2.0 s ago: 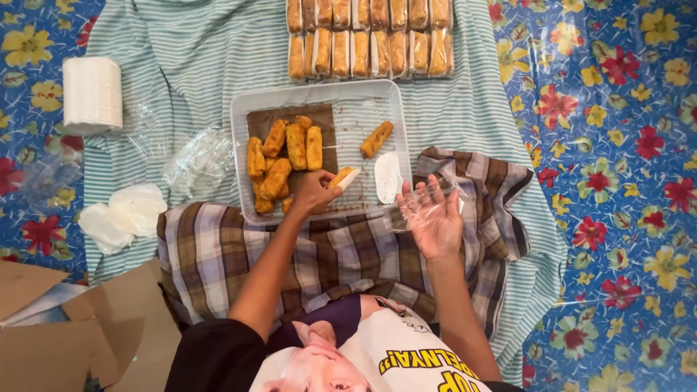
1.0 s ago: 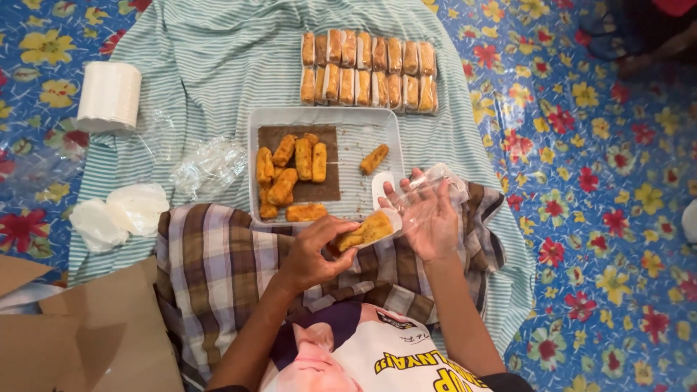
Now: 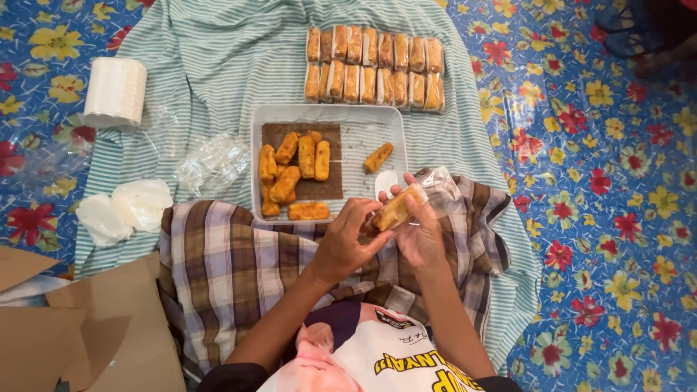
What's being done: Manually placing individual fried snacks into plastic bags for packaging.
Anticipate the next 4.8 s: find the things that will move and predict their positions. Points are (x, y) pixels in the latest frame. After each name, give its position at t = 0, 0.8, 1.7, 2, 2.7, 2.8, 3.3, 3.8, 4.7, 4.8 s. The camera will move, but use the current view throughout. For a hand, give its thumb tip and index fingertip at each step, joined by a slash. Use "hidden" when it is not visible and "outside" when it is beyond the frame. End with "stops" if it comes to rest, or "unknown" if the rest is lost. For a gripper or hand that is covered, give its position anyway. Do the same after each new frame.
fried snack on white paper liner: (397, 209) (399, 204) (403, 200) (404, 204) (408, 201) (408, 202) (405, 202) (404, 206) (411, 198) (411, 197)
clear plastic bag: (420, 197) (414, 196) (410, 196) (407, 202) stops
left hand: (394, 230)/(382, 204) (375, 227)/(372, 218) (382, 222)/(384, 215) (382, 230)/(384, 229) (391, 235)/(387, 209) (390, 239)/(386, 208) (380, 233)/(380, 207) (384, 227)/(379, 206) (382, 213)/(374, 207) (383, 216)/(376, 209)
right hand: (410, 199)/(407, 176) (392, 206)/(397, 177) (422, 193)/(394, 178) (448, 176)/(430, 151) (430, 184)/(415, 164) (431, 183)/(414, 164) (429, 183)/(412, 165) (392, 207)/(407, 170) (373, 221)/(397, 181) (374, 222)/(397, 183)

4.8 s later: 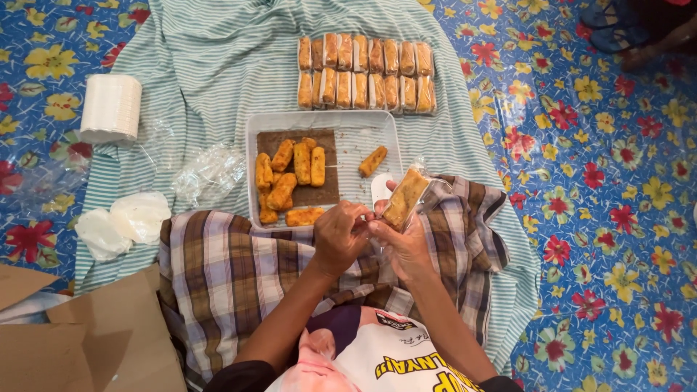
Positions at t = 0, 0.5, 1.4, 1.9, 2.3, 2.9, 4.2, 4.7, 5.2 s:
fried snack on white paper liner: (404, 198) (407, 197) (438, 197) (435, 225) (429, 241) (410, 249) (351, 239) stops
clear plastic bag: (402, 206) (403, 208) (440, 203) (438, 233) (433, 242) (412, 251) (358, 239) (354, 235) (362, 235)
left hand: (377, 218)/(370, 212) (383, 215)/(384, 207) (420, 215)/(417, 217) (402, 191)/(402, 184) (414, 211)/(410, 211) (396, 215)/(394, 217) (326, 226)/(329, 224) (323, 225)/(325, 223) (324, 220)/(328, 220)
right hand: (369, 225)/(390, 185) (429, 199)/(384, 187) (461, 203)/(425, 184) (457, 214)/(416, 221) (447, 228)/(411, 241) (424, 233)/(389, 249) (382, 240)/(358, 211) (374, 234)/(364, 206) (380, 233)/(383, 222)

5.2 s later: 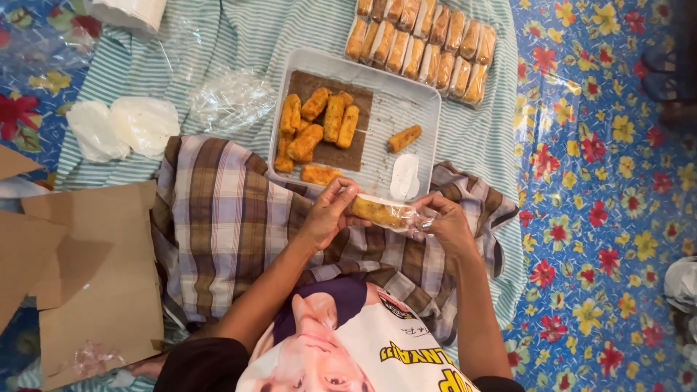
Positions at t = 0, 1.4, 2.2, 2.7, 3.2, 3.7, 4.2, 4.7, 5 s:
fried snack on white paper liner: (378, 212) (381, 218) (383, 226) (381, 232) (382, 235) (383, 231) (375, 217) (395, 227) (399, 222)
clear plastic bag: (388, 215) (390, 221) (388, 229) (387, 235) (384, 236) (385, 233) (380, 222) (398, 234) (399, 231)
left hand: (353, 188)/(355, 189) (357, 184)/(357, 193) (366, 193)/(361, 200) (365, 207)/(364, 193) (357, 215)/(365, 183) (379, 255)/(391, 211) (372, 229)/(368, 199) (393, 240)/(394, 213) (395, 229)/(397, 202)
right hand: (407, 217)/(413, 207) (422, 225)/(416, 212) (410, 225)/(420, 235) (402, 237)/(413, 245) (408, 239)/(417, 246) (409, 236)/(414, 240) (408, 218)/(407, 235) (430, 223)/(417, 198) (391, 242)/(391, 204)

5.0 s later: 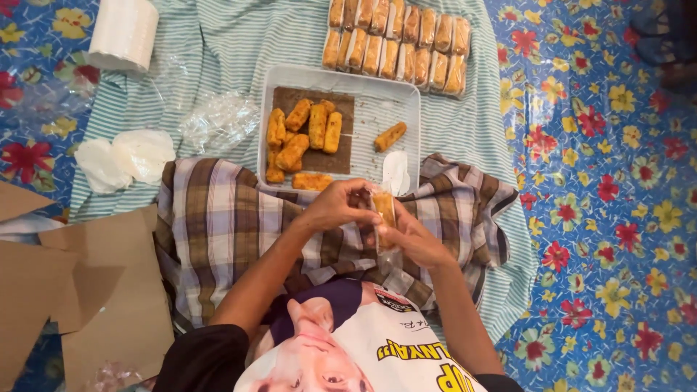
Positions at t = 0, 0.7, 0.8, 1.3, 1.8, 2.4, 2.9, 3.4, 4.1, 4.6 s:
fried snack on white paper liner: (383, 213) (385, 217) (386, 216) (390, 217) (389, 218) (385, 221) (384, 221) (381, 223) (383, 219) (405, 193)
clear plastic bag: (384, 222) (385, 225) (387, 224) (391, 221) (390, 221) (386, 223) (386, 223) (383, 223) (384, 221) (399, 202)
left hand: (379, 220)/(379, 195) (372, 184)/(371, 182) (370, 179)/(367, 179) (369, 178)/(371, 181) (380, 209)/(380, 194) (378, 207)/(381, 196) (375, 206)/(377, 197) (367, 186)/(376, 195) (365, 186)/(377, 193) (362, 176)/(353, 192)
right hand: (377, 234)/(375, 198) (372, 238)/(376, 205) (373, 238)/(375, 205) (376, 239)/(378, 206) (374, 242)/(374, 204) (373, 245)/(372, 206) (373, 246)/(372, 207) (372, 249)/(369, 209) (372, 244)/(371, 208) (424, 187)/(397, 182)

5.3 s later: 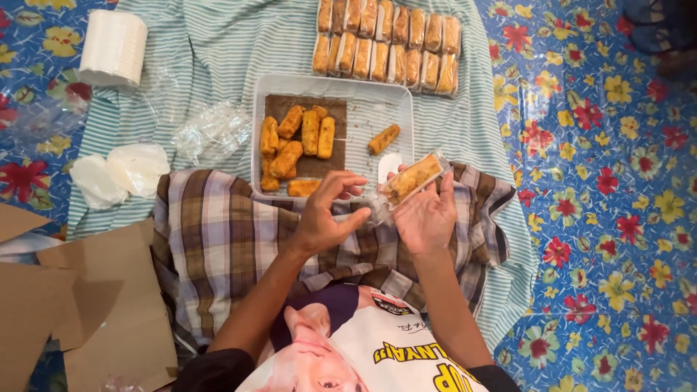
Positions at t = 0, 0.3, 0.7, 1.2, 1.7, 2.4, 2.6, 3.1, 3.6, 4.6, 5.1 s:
fried snack on white paper liner: (413, 179) (402, 183) (399, 186) (401, 183) (400, 183) (401, 183) (403, 183) (404, 178) (410, 179) (414, 184) (420, 181)
left hand: (370, 212)/(365, 182) (376, 210)/(376, 184) (378, 204)/(377, 186) (380, 208)/(378, 187) (381, 204)/(377, 198) (384, 208)/(375, 202) (386, 204)/(375, 202) (384, 198)/(376, 199) (376, 206)/(383, 203) (388, 209)/(386, 210) (391, 208)/(380, 189)
right hand: (451, 176)/(422, 167) (442, 179)/(410, 165) (435, 180)/(405, 168) (434, 179)/(404, 167) (407, 210)/(406, 174) (390, 224)/(405, 173) (390, 226)/(407, 176) (379, 216)/(406, 172) (384, 212)/(410, 179) (387, 212)/(416, 177) (392, 200)/(420, 173)

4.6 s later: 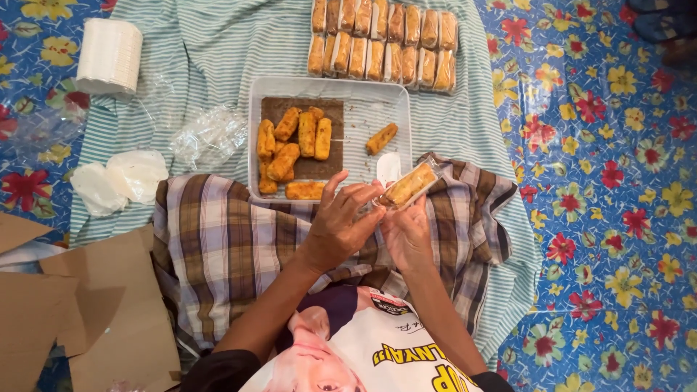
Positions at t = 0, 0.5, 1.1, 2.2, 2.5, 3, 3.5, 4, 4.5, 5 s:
fried snack on white paper liner: (411, 185) (417, 181) (423, 179) (423, 184) (426, 181) (425, 181) (415, 186) (401, 193) (393, 198) (382, 206)
clear plastic bag: (408, 186) (412, 182) (419, 182) (420, 186) (421, 184) (421, 184) (414, 187) (401, 193) (393, 197) (382, 206)
left hand: (384, 211)/(382, 212) (388, 210)/(376, 191) (377, 204)/(370, 186) (390, 209)/(389, 210) (390, 217)/(384, 216) (386, 212)/(380, 203) (384, 226)/(379, 209) (381, 221)/(374, 219) (374, 207)/(366, 211) (366, 205)/(354, 214)
right hand: (385, 213)/(414, 178) (390, 202)/(418, 174) (395, 199)/(425, 170) (389, 205)/(422, 178) (393, 202)/(426, 175) (391, 203)/(425, 175) (382, 213)/(416, 176) (411, 193)/(386, 186) (397, 200)/(382, 192) (380, 209)/(372, 195)

